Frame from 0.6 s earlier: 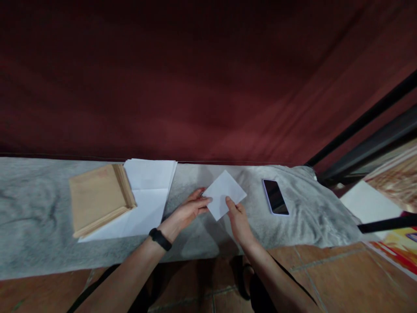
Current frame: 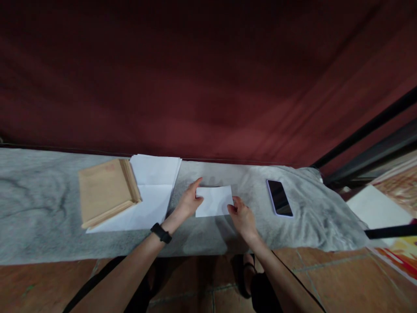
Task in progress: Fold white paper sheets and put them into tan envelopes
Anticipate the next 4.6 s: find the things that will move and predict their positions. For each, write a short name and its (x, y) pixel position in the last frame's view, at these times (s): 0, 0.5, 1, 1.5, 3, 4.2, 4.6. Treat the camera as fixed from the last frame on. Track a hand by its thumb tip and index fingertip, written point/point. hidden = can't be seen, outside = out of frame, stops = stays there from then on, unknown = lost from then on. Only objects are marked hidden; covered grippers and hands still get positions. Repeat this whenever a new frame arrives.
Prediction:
right hand: (231, 206)/(229, 199) (230, 209)/(230, 198) (230, 210)/(229, 201) (217, 217)/(219, 201) (212, 212)/(213, 199) (218, 210)/(220, 197) (216, 210)/(220, 197)

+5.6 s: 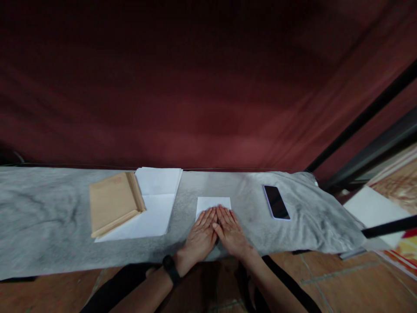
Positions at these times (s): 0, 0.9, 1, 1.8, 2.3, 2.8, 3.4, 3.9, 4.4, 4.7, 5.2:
folded white paper sheet: (214, 206) (213, 209) (213, 209) (214, 208) (214, 209) (213, 212) (212, 213) (212, 215) (213, 216) (211, 215) (213, 203)
left hand: (215, 230)/(220, 214) (207, 225)/(203, 209) (210, 226)/(208, 210) (202, 222)/(209, 216) (205, 210)/(207, 211) (203, 210)/(202, 193) (216, 224)/(217, 210) (207, 221)/(207, 206) (204, 212)/(205, 201) (204, 208)/(207, 202) (206, 208)/(210, 210)
right hand: (215, 225)/(216, 209) (223, 222)/(230, 208) (221, 223)/(226, 207) (221, 224)/(224, 207) (227, 215)/(223, 207) (230, 206)/(229, 208) (220, 211)/(220, 201) (220, 223)/(224, 207) (230, 215)/(233, 204) (230, 214)/(231, 203) (235, 208)/(228, 201)

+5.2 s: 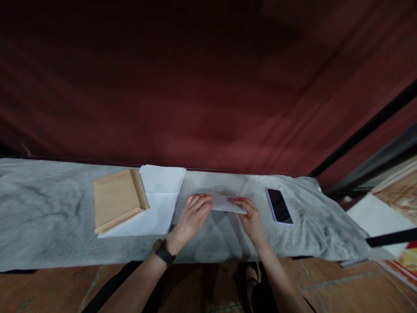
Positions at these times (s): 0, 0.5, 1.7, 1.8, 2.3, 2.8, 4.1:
folded white paper sheet: (224, 204) (212, 220) (201, 229) (202, 230) (226, 229) (226, 229) hidden
tan envelope: (117, 198) (117, 198) (100, 193) (100, 196) (187, 197) (200, 203) (214, 217)
left hand: (209, 209)/(213, 210) (205, 233)/(211, 233) (102, 205)/(84, 201) (103, 203)/(99, 199) (201, 215)/(198, 204) (206, 213)/(203, 205) (210, 238)/(217, 202)
right hand: (238, 210)/(231, 203) (232, 234)/(222, 219) (215, 234)/(213, 218) (215, 233)/(213, 217) (210, 216)/(211, 204) (222, 214)/(219, 211) (229, 219)/(228, 217)

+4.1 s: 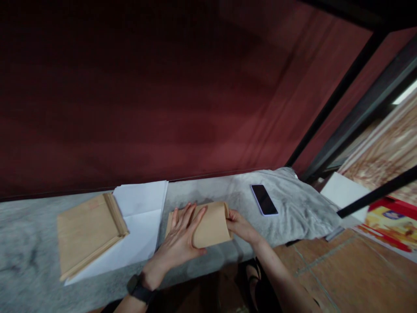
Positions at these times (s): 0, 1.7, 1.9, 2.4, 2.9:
folded white paper sheet: hidden hidden hidden (210, 228) (222, 211)
tan envelope: (201, 227) (204, 230) (205, 232) (181, 216) (184, 218)
left hand: (202, 248)/(203, 209) (207, 246)/(211, 214) (204, 248)/(213, 218) (184, 227)/(180, 198) (187, 233)/(186, 201)

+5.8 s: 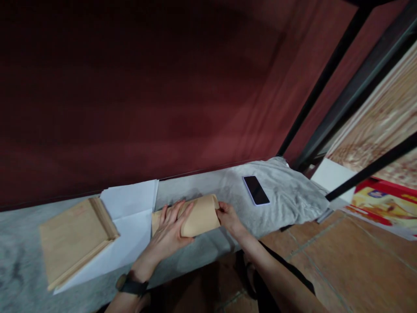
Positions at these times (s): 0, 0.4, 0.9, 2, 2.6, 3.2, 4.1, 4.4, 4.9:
tan envelope: (188, 219) (188, 218) (194, 200) (188, 210) stops
left hand: (190, 235)/(192, 204) (190, 234)/(193, 205) (171, 212)/(163, 209) (182, 225)/(177, 211) (201, 214)/(204, 204) (202, 213)/(204, 200) (203, 235)/(206, 225) (203, 237)/(206, 231) (203, 236)/(206, 230)
right hand: (211, 209)/(210, 212) (211, 210)/(212, 212) (218, 207)/(216, 205) (206, 229)/(197, 221) (208, 227)/(199, 227) (209, 229)/(199, 229) (210, 234)/(205, 231) (211, 233)/(208, 233) (211, 230)/(207, 229)

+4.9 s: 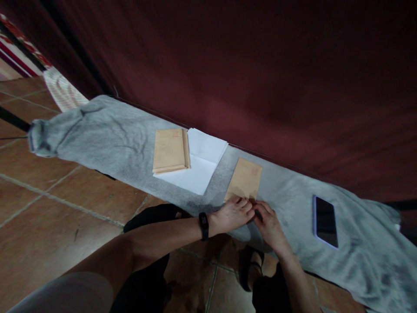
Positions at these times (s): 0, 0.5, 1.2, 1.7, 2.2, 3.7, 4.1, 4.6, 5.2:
left hand: (248, 214)/(252, 211) (245, 209)/(254, 200) (252, 234)/(254, 211) (251, 237)/(255, 213) (244, 231)/(249, 210) (257, 182)/(261, 174) (247, 200)/(249, 188) (242, 204)/(247, 191) (240, 202)/(245, 192)
right hand: (254, 214)/(251, 211) (251, 212)/(250, 196) (239, 183)/(238, 173) (242, 176)/(247, 166) (243, 202)/(246, 188) (244, 205)/(246, 193) (248, 207)/(245, 196) (252, 210)/(249, 197) (238, 219)/(240, 202)

